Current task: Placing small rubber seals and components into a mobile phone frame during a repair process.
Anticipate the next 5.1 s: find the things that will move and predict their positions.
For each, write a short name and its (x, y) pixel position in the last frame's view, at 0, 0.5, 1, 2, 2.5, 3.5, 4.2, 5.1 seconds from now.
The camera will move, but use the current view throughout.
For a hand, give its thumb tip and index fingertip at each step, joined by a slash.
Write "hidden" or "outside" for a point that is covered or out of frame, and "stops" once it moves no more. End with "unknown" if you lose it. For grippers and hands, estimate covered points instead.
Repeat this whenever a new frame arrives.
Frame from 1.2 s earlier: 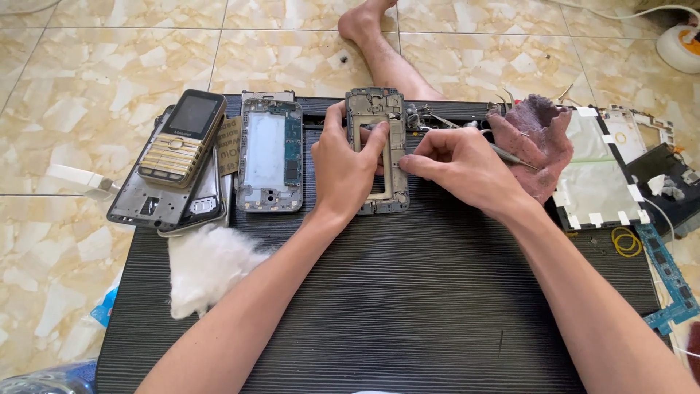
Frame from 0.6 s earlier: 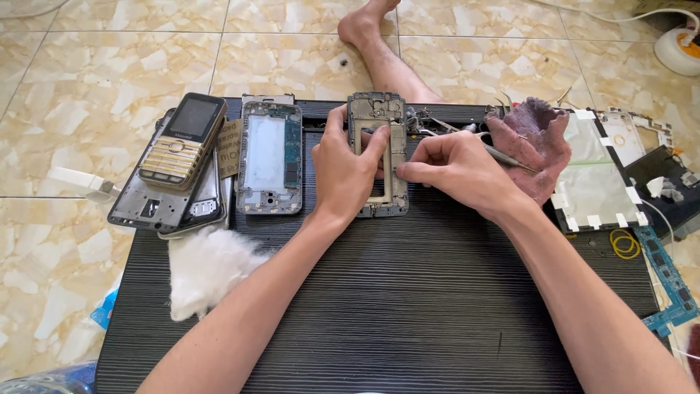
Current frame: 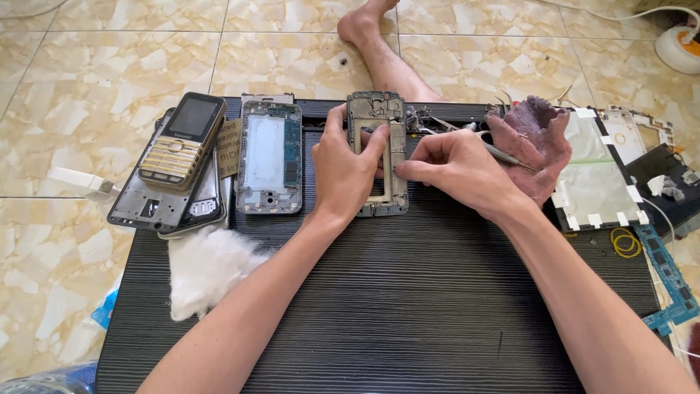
right hand: (402, 174)/(408, 179) (401, 171)/(410, 175) (411, 160)/(416, 165) (402, 171)/(410, 175) (403, 168)/(411, 173) (408, 169)/(408, 172) (402, 164)/(408, 172) (400, 168)/(408, 175)

